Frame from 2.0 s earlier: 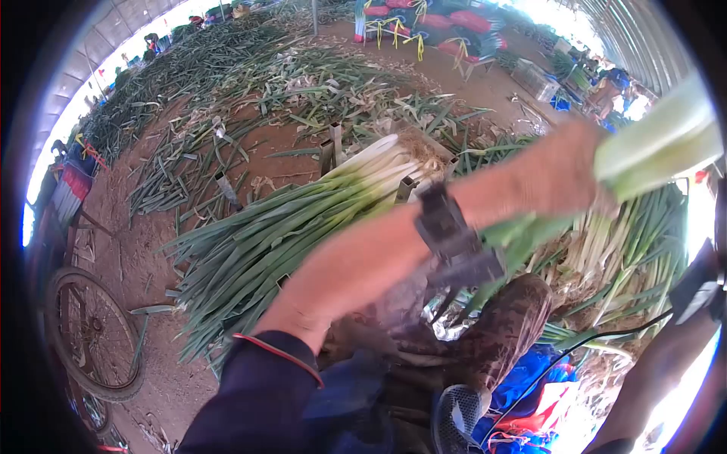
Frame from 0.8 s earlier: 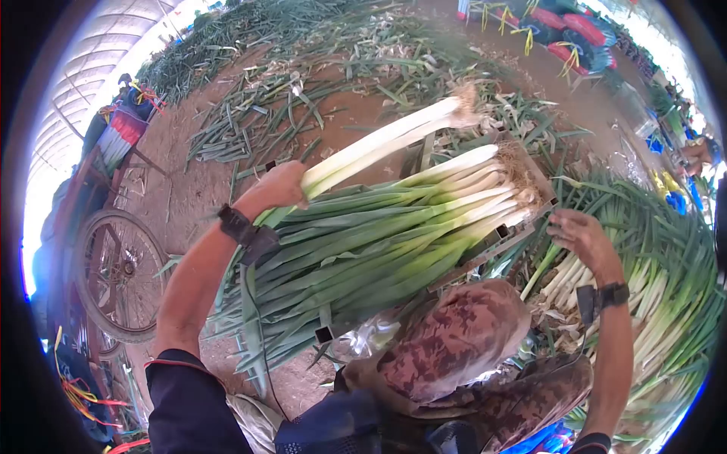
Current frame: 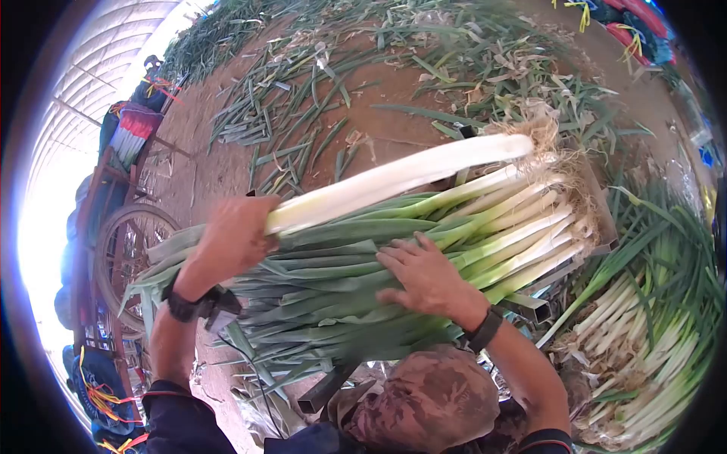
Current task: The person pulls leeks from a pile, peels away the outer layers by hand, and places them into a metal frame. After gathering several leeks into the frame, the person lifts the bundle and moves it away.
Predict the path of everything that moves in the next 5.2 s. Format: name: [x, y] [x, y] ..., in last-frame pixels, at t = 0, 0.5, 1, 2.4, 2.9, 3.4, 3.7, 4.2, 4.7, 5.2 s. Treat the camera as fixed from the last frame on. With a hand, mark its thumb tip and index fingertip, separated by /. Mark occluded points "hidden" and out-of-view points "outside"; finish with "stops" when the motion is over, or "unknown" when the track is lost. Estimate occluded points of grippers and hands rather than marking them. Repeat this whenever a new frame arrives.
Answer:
bunch of peeled leeks: [307, 209] [461, 193] [472, 188] [494, 230] [494, 230] [494, 230] [494, 230] [494, 230] hidden hidden
single leek: hidden hidden hidden outside outside outside hidden hidden [626, 389] [626, 403]
left hand: [276, 243]/[276, 213] [411, 199]/[411, 191] [426, 200]/[425, 191] [398, 183]/[412, 152] [359, 211]/[382, 177] outside outside outside [577, 408]/[578, 403] [584, 427]/[581, 421]
right hand: [381, 296]/[383, 251] [386, 296]/[389, 251] [601, 291]/[569, 283] [593, 341]/[583, 338] outside outside unknown

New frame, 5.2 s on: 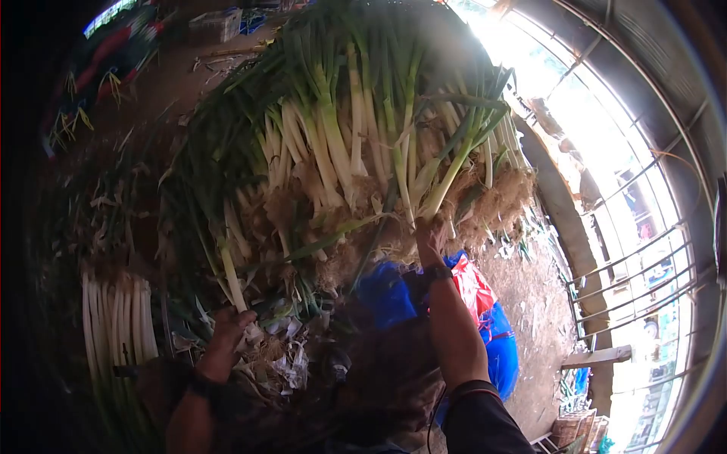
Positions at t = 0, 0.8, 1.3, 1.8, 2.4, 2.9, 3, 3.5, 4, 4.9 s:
single leek: [226, 259] [218, 266] [187, 255] [234, 304] [234, 304] [234, 304] [234, 304] [234, 304] [234, 304] hidden
bunch of leeks with roots: [409, 153] [409, 153] [409, 153] [403, 167] [405, 129] [427, 115] [420, 117] [402, 115] [385, 119] [183, 396]
left hand: [251, 312]/[251, 313] [252, 298]/[256, 297] [209, 283]/[208, 288] [266, 319]/[256, 301] [278, 325]/[271, 304] [280, 324]/[273, 304] [279, 326]/[272, 306] [283, 326]/[276, 305] [283, 329]/[277, 310] [257, 379]/[220, 349]
right hand: [421, 219]/[434, 215] [261, 328]/[265, 308] [313, 419]/[305, 423] [400, 230]/[415, 228] [403, 174]/[414, 170] [423, 176]/[425, 174] [422, 176]/[424, 173] [394, 165]/[398, 160] [375, 175]/[395, 162] [292, 428]/[282, 371]

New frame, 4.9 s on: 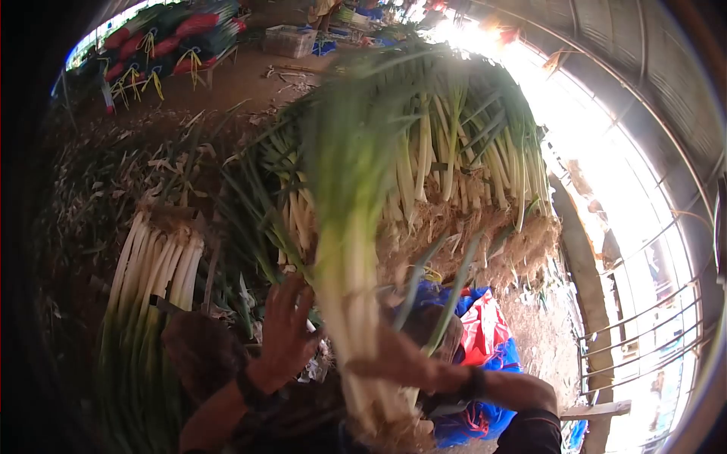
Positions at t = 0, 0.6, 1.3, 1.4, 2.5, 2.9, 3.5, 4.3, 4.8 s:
bunch of leeks with roots: [346, 255] [295, 379] [243, 259] [248, 252] [206, 307] [236, 325] [228, 293] [358, 306] [316, 345]
peeled outer leek leaf: hidden hidden [408, 399] [361, 405] hidden hidden hidden hidden hidden
left hand: [321, 326]/[309, 285] [314, 374]/[318, 346] [256, 275]/[263, 247] [266, 272]/[272, 242] [227, 333]/[238, 278] [260, 334]/[267, 299] [257, 310]/[261, 275] [221, 315]/[188, 236] [351, 369]/[347, 322]
right hand: [348, 367]/[350, 318] [379, 373]/[359, 363] [501, 384]/[488, 357] [432, 393]/[430, 363] [460, 336]/[402, 305] [308, 252]/[315, 217] [579, 281]/[590, 263] [368, 343]/[331, 193] [295, 322]/[263, 203]

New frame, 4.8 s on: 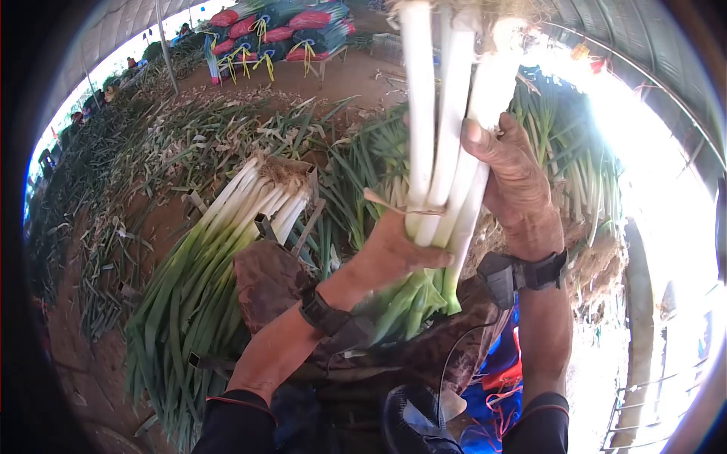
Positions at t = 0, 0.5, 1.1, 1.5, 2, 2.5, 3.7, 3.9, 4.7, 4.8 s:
bunch of leeks with roots: [441, 216] [410, 209] [426, 220] [429, 222] [419, 224] [417, 228] [439, 239] [440, 258] [394, 181] [367, 146]
left hand: [453, 257]/[458, 220] [420, 265]/[432, 224] [405, 246]/[409, 215] [437, 234]/[436, 214] [397, 222]/[392, 203] [410, 222]/[409, 215] [423, 267]/[438, 243] [421, 292]/[441, 275] [434, 185]/[390, 131] [409, 144]/[369, 92]
right hand: [468, 130]/[445, 102] [534, 110]/[499, 90] [482, 155]/[473, 127] [462, 158]/[453, 146] [471, 159]/[461, 134] [467, 166]/[458, 131] [478, 172]/[456, 141] [446, 209]/[434, 164] [437, 152]/[427, 87] [536, 106]/[486, 30]

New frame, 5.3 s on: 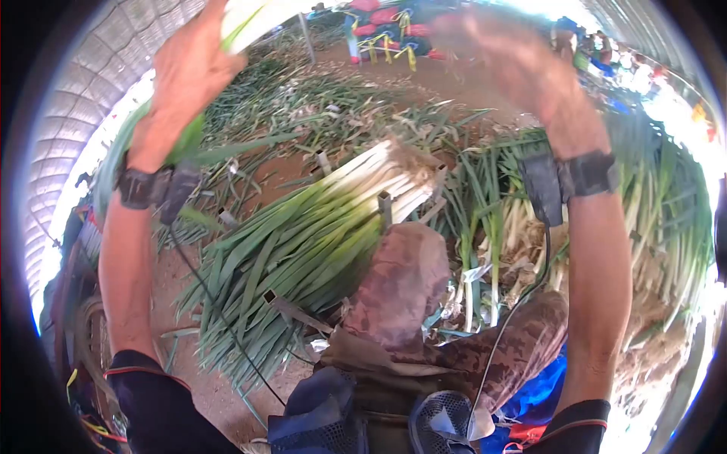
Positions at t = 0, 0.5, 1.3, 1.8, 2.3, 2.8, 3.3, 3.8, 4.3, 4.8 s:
bunch of leeks with roots: [227, 40] [298, 202] [340, 180] [344, 189] hidden hidden hidden hidden hidden hidden
bunch of leeks with roots: hidden hidden hidden [637, 220] [637, 220] [632, 223] [642, 222] [592, 225] [467, 255] [474, 252]
left hand: [231, 53]/[235, 1] [289, 219]/[285, 199] [325, 222]/[328, 189] [313, 216]/[322, 190] [366, 251]/[368, 235] [490, 290]/[494, 286] [537, 297]/[542, 289] [547, 258]/[544, 253] [511, 262]/[504, 269] [514, 262]/[510, 263]
right hand: [489, 35]/[468, 22] [449, 214]/[451, 213] [371, 196]/[371, 171] [465, 192]/[466, 181] [630, 255]/[636, 261] [627, 250]/[635, 253] [644, 241]/[641, 242] [587, 238]/[583, 237] [496, 283]/[502, 279] [626, 223]/[635, 225]

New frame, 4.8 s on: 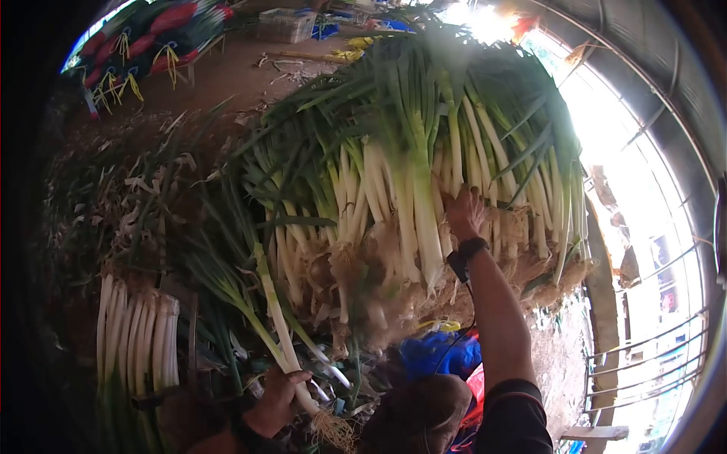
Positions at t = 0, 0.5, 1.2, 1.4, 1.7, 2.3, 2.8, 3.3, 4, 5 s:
bunch of leeks with roots: [268, 318] [273, 325] [275, 328] [275, 328] [280, 325] [285, 353] [268, 363] [259, 304] [366, 223] [369, 265]
small handful of leeks: [456, 142] [482, 166] [480, 174] [463, 176] [447, 178] hidden hidden hidden hidden hidden
left hand: [305, 374]/[303, 368] [307, 378]/[302, 371] [299, 400]/[290, 387] [298, 399]/[291, 389] [296, 397]/[291, 390] [300, 426]/[305, 418] outside unknown
right hand: [450, 193]/[465, 189] [475, 219]/[483, 214] [487, 231]/[482, 215] [453, 237]/[457, 228] [430, 230]/[435, 232] [302, 439]/[295, 411] outside/[269, 443] outside unknown

